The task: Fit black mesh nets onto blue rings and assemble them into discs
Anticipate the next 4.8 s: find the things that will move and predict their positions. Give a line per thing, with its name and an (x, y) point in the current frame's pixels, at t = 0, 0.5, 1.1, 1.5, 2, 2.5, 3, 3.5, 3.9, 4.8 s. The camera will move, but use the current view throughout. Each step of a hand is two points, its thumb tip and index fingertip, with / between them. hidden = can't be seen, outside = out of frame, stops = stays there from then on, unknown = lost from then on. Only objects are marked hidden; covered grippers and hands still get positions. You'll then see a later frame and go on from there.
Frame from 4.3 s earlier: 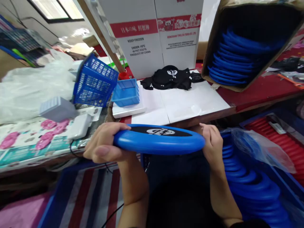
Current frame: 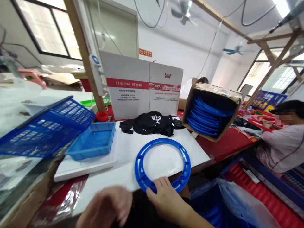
blue plastic ring: (163, 166) (147, 182) (146, 177) (149, 175) (159, 171) (160, 167) (159, 164) (152, 159) stops
black Throw Ball mesh net: hidden hidden (155, 120) (162, 118) (167, 118) (179, 116) (166, 123) (156, 152) (155, 155) (154, 156)
left hand: (116, 188)/(126, 206) (149, 149)/(153, 144) (140, 149)/(144, 147) (143, 145)/(143, 145) (141, 153)/(138, 143) (145, 147)/(151, 137) (145, 149)/(148, 137) (145, 146)/(149, 133) (153, 141)/(155, 143) (152, 154)/(144, 156)
right hand: (153, 199)/(147, 190) (159, 147)/(156, 147) (158, 125)/(158, 124) (170, 116)/(169, 116) (171, 116)/(173, 116) (187, 116)/(187, 120) (175, 118)/(177, 123) (157, 140)/(150, 130) (159, 143)/(148, 132) (154, 141)/(154, 140)

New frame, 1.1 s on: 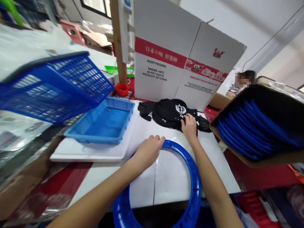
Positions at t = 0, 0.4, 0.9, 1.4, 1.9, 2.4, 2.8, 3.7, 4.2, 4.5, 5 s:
blue plastic ring: (158, 189) (162, 187) (174, 185) (177, 182) (176, 176) (171, 174) (171, 174) (171, 174) (171, 174) (171, 174) (170, 171)
black Throw Ball mesh net: (180, 111) (192, 114) (202, 118) (217, 119) (199, 125) (179, 166) (176, 170) (171, 160) (169, 163) (165, 166) (166, 169)
left hand: (156, 145)/(161, 144) (161, 141)/(160, 139) (157, 150)/(156, 135) (163, 145)/(172, 134) (162, 147)/(169, 132) (164, 147)/(172, 131) (178, 148)/(178, 148) (168, 156)/(159, 154) (166, 155)/(169, 155) (164, 166)/(167, 158) (168, 154)/(165, 149)
right hand: (182, 120)/(181, 117) (204, 116)/(201, 114) (210, 118)/(211, 118) (230, 124)/(227, 129) (217, 123)/(214, 131) (185, 152)/(179, 133) (185, 153)/(172, 130) (175, 142)/(174, 139) (174, 166)/(169, 150) (175, 164)/(166, 150) (181, 143)/(180, 140)

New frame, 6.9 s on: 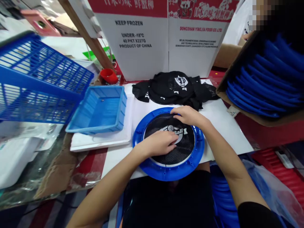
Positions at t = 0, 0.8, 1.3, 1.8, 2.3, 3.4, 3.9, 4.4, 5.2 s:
blue plastic ring: (169, 144) (170, 144) (170, 145) (170, 145) (170, 145) (172, 144) (170, 145) (167, 150) (169, 162)
left hand: (174, 145)/(172, 147) (169, 117)/(170, 119) (166, 113)/(170, 113) (166, 113)/(170, 113) (165, 113)/(170, 113) (165, 112)/(170, 113) (164, 117)/(167, 114) (173, 156)/(174, 158) (168, 166)/(175, 164)
right hand: (175, 117)/(170, 116) (176, 118)/(173, 120) (175, 114)/(171, 116) (175, 113)/(171, 116) (175, 113)/(170, 116) (176, 113)/(170, 113) (178, 116)/(173, 113) (181, 162)/(173, 155) (178, 161)/(172, 161)

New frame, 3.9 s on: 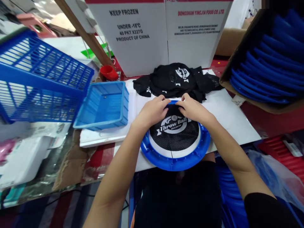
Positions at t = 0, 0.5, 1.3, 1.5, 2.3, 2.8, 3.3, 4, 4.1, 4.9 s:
blue plastic ring: (175, 136) (174, 136) (174, 139) (174, 139) (174, 137) (174, 136) (174, 137) (178, 150) (183, 156) (183, 154)
black Throw Ball mesh net: (174, 128) (174, 129) (175, 134) (174, 134) (174, 133) (174, 133) (174, 134) (178, 145) (183, 151) (181, 146)
left hand: (167, 110)/(170, 107) (178, 147)/(179, 149) (174, 156)/(181, 154) (173, 160)/(177, 160) (172, 161)/(177, 163) (173, 162)/(176, 164) (173, 162)/(176, 165) (172, 146)/(168, 134) (176, 148)/(172, 136) (174, 121)/(173, 121)
right hand: (181, 108)/(176, 106) (187, 152)/(179, 146) (185, 152)/(179, 152) (185, 155)/(179, 158) (184, 159)/(176, 164) (185, 159)/(178, 163) (186, 159)/(180, 164) (189, 184)/(181, 184) (192, 197)/(183, 196) (177, 123)/(176, 123)

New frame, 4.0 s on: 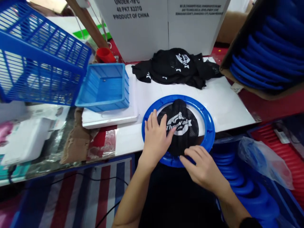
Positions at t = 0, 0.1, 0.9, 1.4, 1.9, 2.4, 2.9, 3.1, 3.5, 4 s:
blue plastic ring: (178, 130) (183, 136) (182, 135) (181, 132) (183, 133) (182, 133) (188, 133) (187, 134) (192, 131) (192, 130)
black Throw Ball mesh net: (178, 127) (183, 132) (180, 129) (179, 123) (180, 124) (180, 125) (183, 124) (181, 124) (185, 122) (186, 122)
white box-shaped device with black cable: (26, 141) (26, 141) (26, 141) (26, 141) (26, 141) (26, 141) (26, 141) (26, 141) (29, 137) outside
left hand: (173, 128)/(168, 117) (176, 130)/(172, 119) (174, 105)/(173, 106) (170, 100)/(170, 102) (167, 102)/(169, 102) (167, 101)/(169, 102) (168, 100)/(171, 101) (157, 106)/(163, 104) (37, 145)/(11, 143) outside
right hand: (188, 159)/(181, 160) (190, 169)/(183, 169) (177, 108)/(176, 109) (176, 99)/(172, 102) stops

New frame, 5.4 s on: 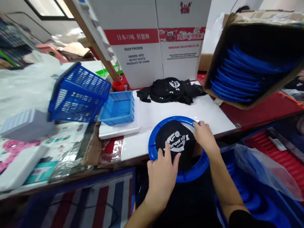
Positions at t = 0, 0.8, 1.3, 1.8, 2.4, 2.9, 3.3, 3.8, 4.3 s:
blue plastic ring: (180, 149) (172, 148) (176, 145) (175, 146) (175, 146) (176, 147) (180, 146) (179, 147) (178, 148)
left hand: (177, 155)/(168, 144) (177, 130)/(176, 123) (172, 121)/(172, 121) (171, 119)/(171, 121) (173, 118)/(174, 118) (172, 118)/(176, 120) (166, 137)/(163, 131) (160, 128)/(161, 129) (158, 128)/(160, 129)
right hand: (196, 128)/(192, 124) (181, 121)/(178, 122) (174, 117)/(174, 119) (176, 117)/(175, 117) (177, 115)/(174, 117) (177, 116)/(173, 118) (181, 120)/(175, 122) (175, 120)/(176, 121) (175, 118)/(176, 121)

